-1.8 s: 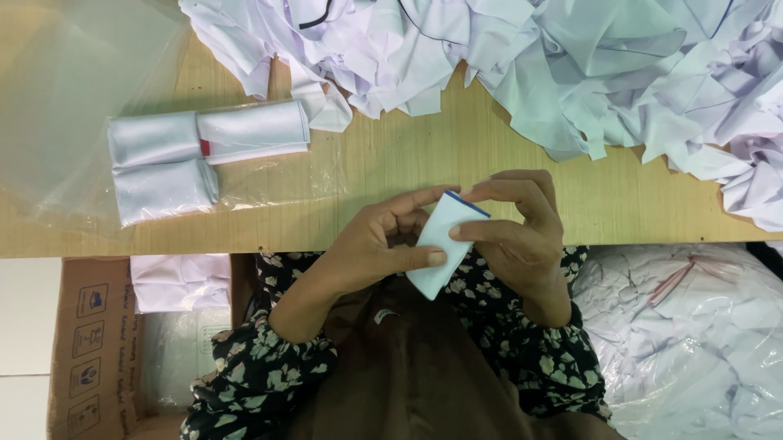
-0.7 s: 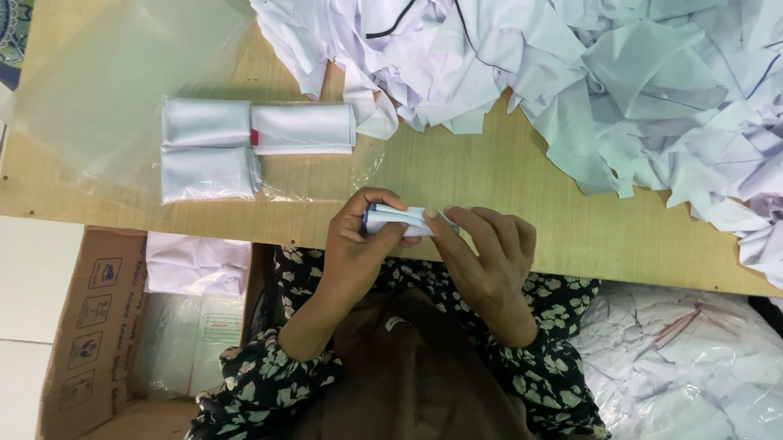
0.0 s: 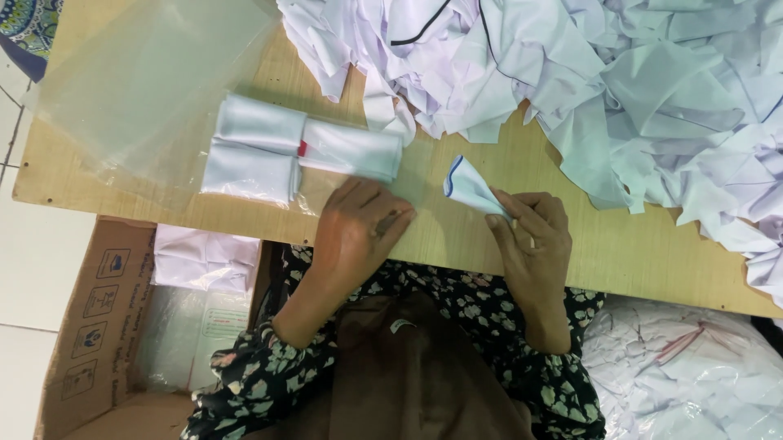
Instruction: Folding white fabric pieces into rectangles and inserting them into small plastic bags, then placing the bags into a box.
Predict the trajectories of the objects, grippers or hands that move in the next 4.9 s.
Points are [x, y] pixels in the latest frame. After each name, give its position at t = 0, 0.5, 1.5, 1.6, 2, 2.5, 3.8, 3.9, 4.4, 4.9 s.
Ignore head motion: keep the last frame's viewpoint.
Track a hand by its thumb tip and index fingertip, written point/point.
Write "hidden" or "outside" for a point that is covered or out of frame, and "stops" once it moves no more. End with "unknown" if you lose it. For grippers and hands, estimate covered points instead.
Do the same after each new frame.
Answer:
folded white fabric with blue trim: [477, 192] [447, 220] [349, 217] [343, 213] [333, 208] [341, 214] [329, 231] [328, 232] [327, 234] [339, 300]
clear plastic bag of folded white fabric: [301, 158] [310, 162] [311, 169] [311, 171] [311, 169] [328, 174] [333, 189] [332, 189] [334, 192] [345, 277]
left hand: [414, 209]/[409, 211] [405, 217]/[404, 216] [414, 240]/[412, 238] [413, 242]/[412, 240] [412, 255]/[410, 232] [399, 264]/[406, 240] [314, 251]/[300, 241] [311, 250]/[297, 242] [290, 245]/[283, 225] [336, 313]/[322, 296]
right hand: [493, 209]/[493, 188] [471, 233]/[468, 217] [403, 231]/[401, 240] [404, 240]/[398, 250] [405, 247]/[391, 249] [436, 248]/[443, 207] [375, 233]/[389, 218] [376, 229]/[378, 229] [368, 250]/[365, 246] [393, 315]/[398, 289]

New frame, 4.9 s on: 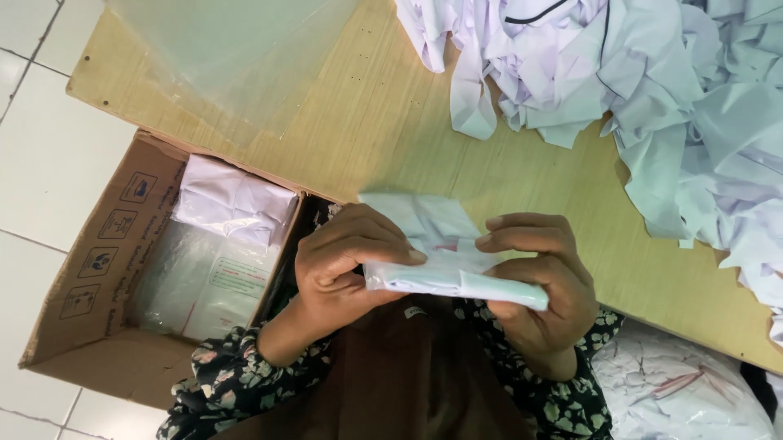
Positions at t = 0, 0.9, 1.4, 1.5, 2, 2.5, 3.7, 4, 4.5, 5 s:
folded white fabric with blue trim: [410, 274] [241, 261] [251, 228] [248, 228] [249, 233] [254, 232] [281, 199] stops
clear plastic bag of folded white fabric: [440, 251] [209, 226] [222, 201] [220, 200] [218, 199] [223, 198] [264, 174] stops
white fabric piece with black trim: [553, 37] [553, 37] [553, 37] [553, 37] [553, 37] [553, 37] [553, 37] [553, 37] [553, 37] outside
left hand: [423, 286]/[413, 265] [168, 220]/[184, 230] [202, 200]/[213, 218] [198, 200]/[208, 217] [206, 188]/[206, 169] [214, 189]/[214, 171] [399, 184]/[386, 147] [556, 200]/[562, 147] [530, 198]/[531, 152] outside
right hand: [494, 298]/[484, 274] [247, 245]/[213, 200] [238, 204]/[221, 193] [243, 209]/[224, 196] [259, 215]/[238, 200] [253, 208]/[239, 200] [494, 200]/[489, 180] [573, 189]/[603, 156] [553, 187]/[568, 155] [667, 68]/[704, 36]

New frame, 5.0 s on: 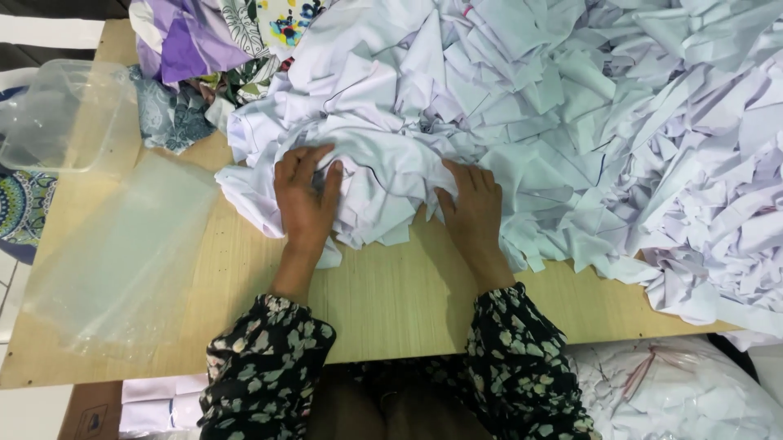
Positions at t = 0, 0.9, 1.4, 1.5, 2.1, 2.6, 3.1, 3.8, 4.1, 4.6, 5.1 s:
white fabric piece with black trim: [373, 165] [368, 265] [342, 341] [345, 327] [367, 317] [359, 318] [349, 314] [348, 315] [347, 317] [344, 317] [341, 319]
left hand: [335, 164]/[332, 146] [325, 278]/[322, 275] [270, 328]/[270, 326] [259, 297]/[259, 298] [285, 340]/[299, 339] [282, 343]/[280, 342] [267, 341]/[269, 340] [371, 380]/[358, 327] [341, 368]/[318, 326] [291, 336]/[283, 340] [277, 342]/[278, 342]
right hand: [441, 187]/[447, 163] [420, 257]/[436, 228] [435, 320]/[422, 307] [446, 309]/[437, 297] [455, 342]/[453, 341] [455, 319]/[448, 312] [442, 289]/[441, 279] [353, 396]/[349, 325] [395, 343]/[404, 279] [408, 334]/[425, 278] [415, 326]/[427, 280]

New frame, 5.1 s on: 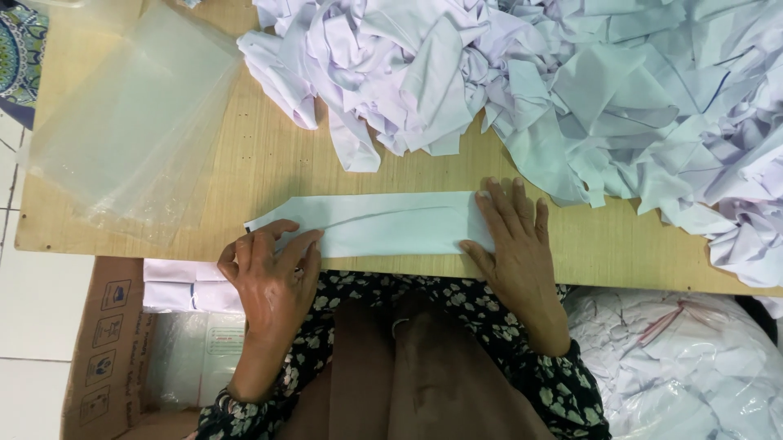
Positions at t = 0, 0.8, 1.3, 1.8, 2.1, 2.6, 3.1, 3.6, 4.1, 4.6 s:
long white fabric strip: hidden hidden [433, 127] [471, 128] [466, 182] [430, 249] [452, 167] [361, 203] [396, 212] [376, 208]
left hand: [311, 238]/[313, 238] [350, 215]/[348, 200] [348, 211]/[348, 197] [346, 213]/[347, 199] [391, 249]/[411, 223] [362, 172]/[392, 144] [264, 35]/outside [136, 137]/[107, 98] [411, 250]/[423, 193] [284, 190]/[265, 177]
right hand: [458, 242]/[479, 195] [428, 125]/[473, 66] [402, 137]/[431, 125] [516, 167]/[512, 175] [526, 259]/[529, 259] [504, 334]/[495, 328] [676, 295]/[658, 288] [582, 234]/[578, 225] [478, 219]/[474, 207] [461, 201]/[470, 195]

